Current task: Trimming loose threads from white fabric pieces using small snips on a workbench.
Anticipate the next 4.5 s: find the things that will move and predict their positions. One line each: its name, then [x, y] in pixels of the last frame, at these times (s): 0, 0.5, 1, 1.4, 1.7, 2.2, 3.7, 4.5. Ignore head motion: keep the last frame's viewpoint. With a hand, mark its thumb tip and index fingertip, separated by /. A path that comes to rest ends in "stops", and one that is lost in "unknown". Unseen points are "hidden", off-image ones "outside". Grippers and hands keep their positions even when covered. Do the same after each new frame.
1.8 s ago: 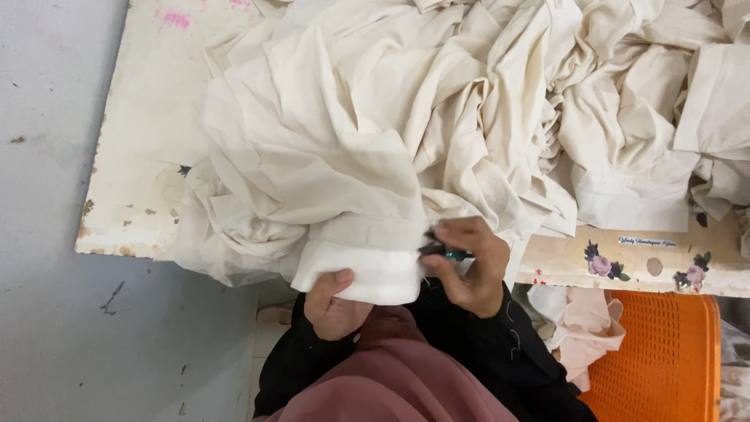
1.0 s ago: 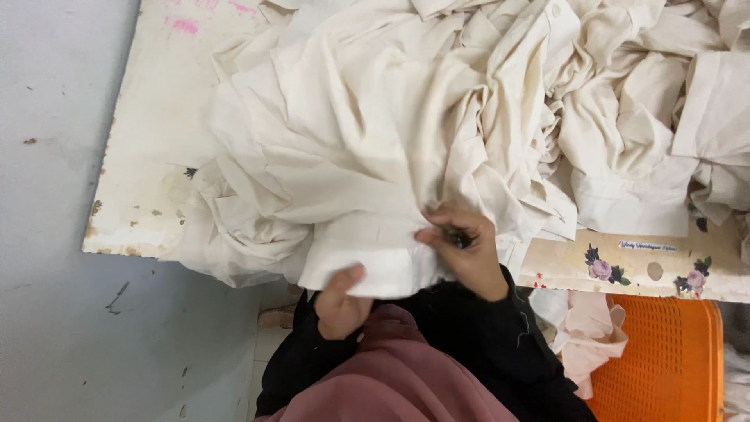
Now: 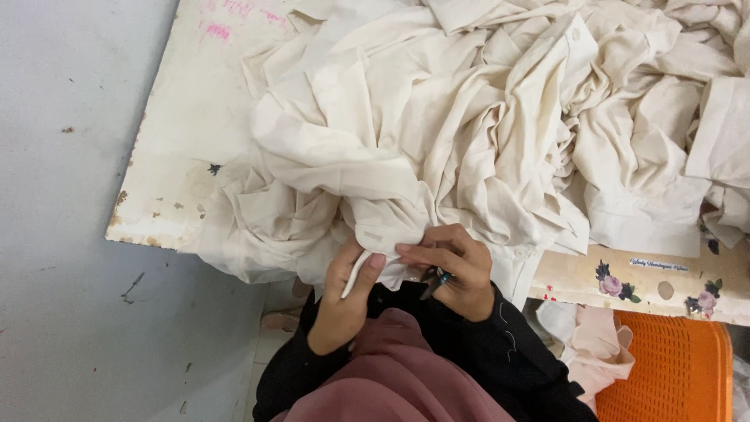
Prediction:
black thread snips with teal handle: [435, 280] [459, 287] [427, 265] [447, 270] [432, 283] [544, 200] [552, 88] [500, 116]
off-white collared shirt: [346, 176] [348, 180] [349, 178] [351, 181] [351, 191] [388, 175] [468, 136] [462, 144]
left hand: [380, 257]/[385, 226] [393, 276]/[394, 301] [403, 282]/[426, 274] [389, 287]/[394, 264] [317, 281]/[397, 231] [440, 197]/[445, 182] [457, 0]/[455, 23] [460, 25]/[475, 42]
right hand: [403, 256]/[403, 246] [430, 280]/[425, 282] [412, 272]/[425, 252] [436, 264]/[442, 264] [401, 274]/[425, 253] [518, 195]/[491, 191] [501, 105]/[498, 85] [458, 131]/[472, 119]

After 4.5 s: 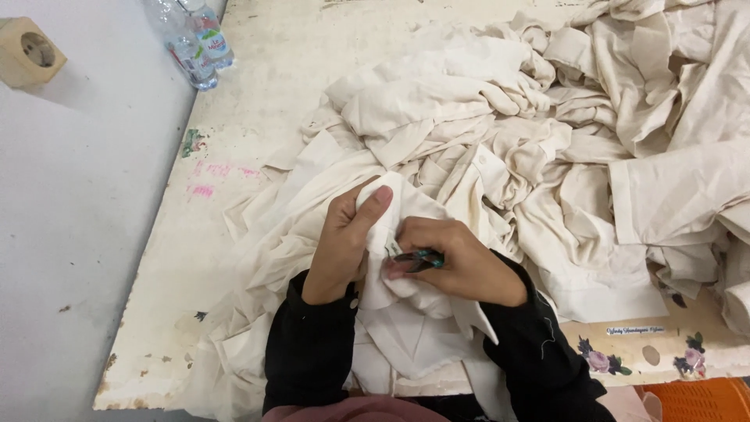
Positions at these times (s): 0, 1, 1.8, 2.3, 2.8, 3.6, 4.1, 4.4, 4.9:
black thread snips with teal handle: [422, 257] [414, 242] [475, 206] [461, 241] [507, 210] [542, 226] [482, 237] [461, 231] [447, 228]
off-white collared shirt: [398, 281] [397, 283] [404, 283] [378, 268] [400, 251] [395, 260] [389, 258] stops
left hand: [378, 192]/[393, 200] [377, 205]/[396, 209] [431, 248]/[420, 232] [290, 163]/[303, 200] [335, 184]/[326, 159] [344, 199]/[349, 172] [340, 194]/[342, 162] [332, 195]/[337, 162] [338, 196]/[344, 161]
right hand: [391, 273]/[401, 262] [402, 244]/[402, 229] [430, 220]/[432, 215] [405, 282]/[431, 164] [459, 208]/[460, 221] [489, 208]/[485, 199] [435, 237]/[432, 205] [450, 237]/[463, 212] [438, 230]/[436, 216]

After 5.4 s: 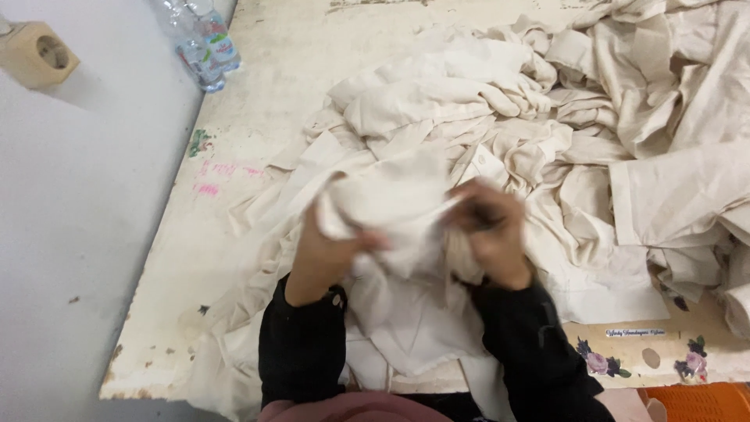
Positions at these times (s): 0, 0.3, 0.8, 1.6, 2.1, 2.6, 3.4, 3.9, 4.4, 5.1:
black thread snips with teal handle: [483, 213] [673, 180] [660, 182] [450, 270] hidden hidden [647, 269] [519, 338] [579, 402] outside
off-white collared shirt: [398, 258] [438, 241] [434, 265] [320, 281] [353, 361] [372, 329] [384, 293] [347, 305] [367, 325] [371, 352]
left hand: [404, 234]/[359, 175] [280, 202]/[277, 191] [370, 301]/[392, 281] [184, 208]/[159, 148] outside/[68, 316] [125, 337]/[183, 286] [135, 321]/[134, 292] [476, 348]/[472, 328] [473, 376]/[480, 372] outside
right hand: [442, 215]/[448, 207] [659, 145]/[670, 157] [633, 148]/[647, 138] [400, 285]/[400, 262] unknown

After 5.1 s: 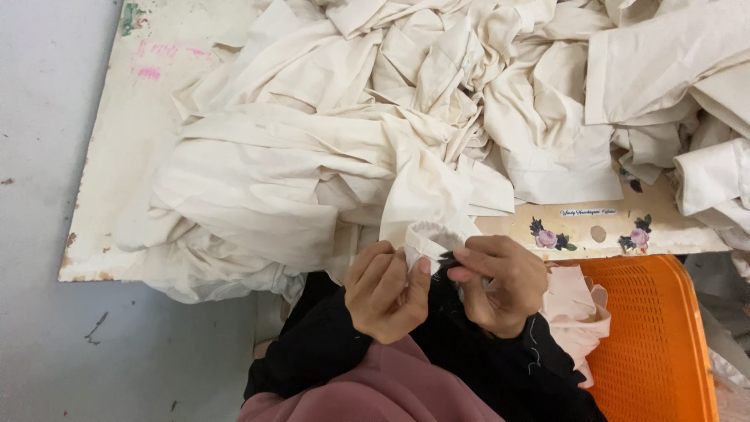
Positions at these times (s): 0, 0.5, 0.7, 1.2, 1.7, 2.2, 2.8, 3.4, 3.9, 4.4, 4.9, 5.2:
black thread snips with teal handle: [452, 261] [473, 267] [471, 256] [512, 242] [502, 251] [501, 254] [437, 241] [369, 241] [490, 147] [619, 130] outside [615, 103]
off-white collared shirt: [311, 188] [320, 197] [317, 191] [338, 177] [319, 170] [293, 162] [268, 159] [217, 176] [280, 176] [330, 167] [320, 62] [339, 134]
left hand: [417, 254]/[440, 262] [442, 266]/[443, 263] [451, 264]/[446, 258] [462, 239]/[476, 231] [459, 245]/[445, 262] [417, 244]/[407, 261] [378, 241]/[377, 256] [310, 234]/[303, 243] [316, 187]/[331, 177] [238, 144]/[248, 129] outside [357, 113]/[382, 61]
right hand: [442, 268]/[453, 252] [470, 276]/[484, 259] [469, 265]/[483, 248] [507, 239]/[522, 227] [463, 234]/[462, 226] [476, 261]/[473, 259] [416, 247]/[439, 227] [353, 246]/[367, 230] [466, 134]/[467, 156] [591, 104]/[593, 119] outside [581, 70]/[578, 112]

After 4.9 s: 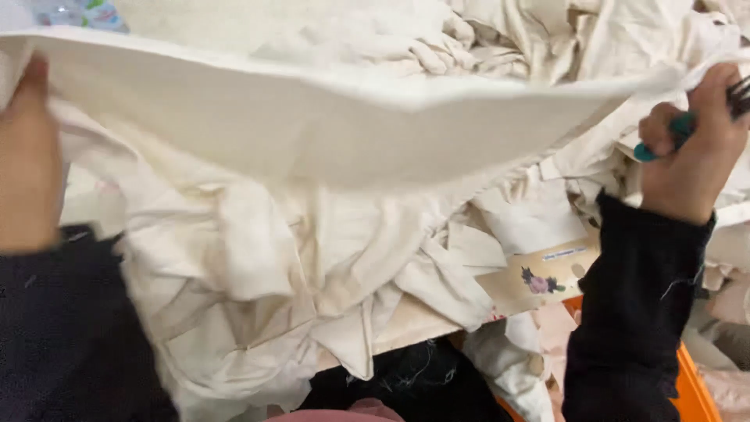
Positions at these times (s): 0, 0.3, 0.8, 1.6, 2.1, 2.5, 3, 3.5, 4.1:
black thread snips with teal handle: [697, 120] [611, 189] [600, 208] [652, 170] [615, 152] [518, 176] [352, 218] [376, 336] [437, 207]
off-white collared shirt: [340, 176] [380, 244] [373, 244] [391, 209] [337, 255] [362, 229] [328, 257] [326, 265] [312, 260]
left hand: [51, 79]/[47, 98] [391, 221]/[395, 167] [480, 268]/[482, 273] [260, 180]/[263, 179] [170, 202]/[157, 210] [229, 308]/[224, 299] [193, 211]/[167, 209] [249, 279]/[243, 272] [210, 312]/[213, 336]
right hand: [709, 61]/[693, 97] [578, 166]/[580, 196] [561, 192]/[563, 210] [671, 146]/[675, 150] [591, 160]/[594, 146] unknown

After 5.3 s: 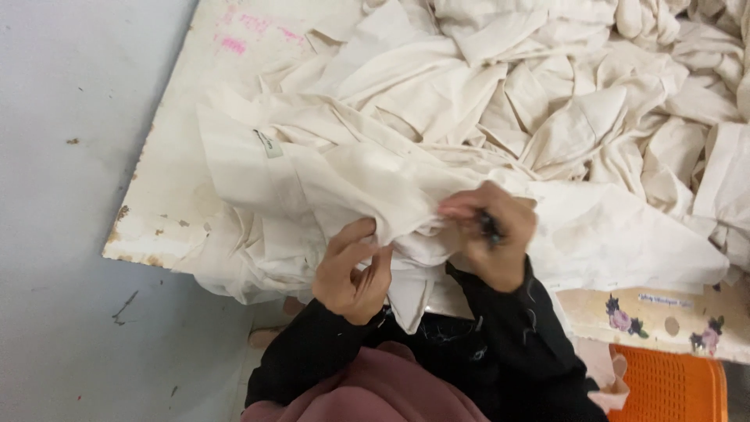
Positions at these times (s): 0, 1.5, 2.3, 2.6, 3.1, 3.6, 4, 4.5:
black thread snips with teal handle: [489, 227] [481, 209] [454, 263] [506, 249] [446, 260] [488, 263] [477, 281] [512, 258]
off-white collared shirt: [410, 211] [414, 212] [423, 212] [425, 218] [441, 213] stops
left hand: [387, 232]/[382, 241] [410, 237]/[397, 243] [420, 228]/[423, 242] [425, 254]/[429, 271] [439, 275]/[438, 289] [428, 262]/[408, 229] [432, 253]/[403, 219] [425, 250]/[411, 223]
right hand: [438, 204]/[429, 215] [452, 212]/[440, 196] [419, 264]/[423, 247] [473, 232]/[476, 228] [457, 256]/[438, 265] [438, 270]/[457, 226] [431, 259]/[437, 236] [496, 288]/[479, 239]

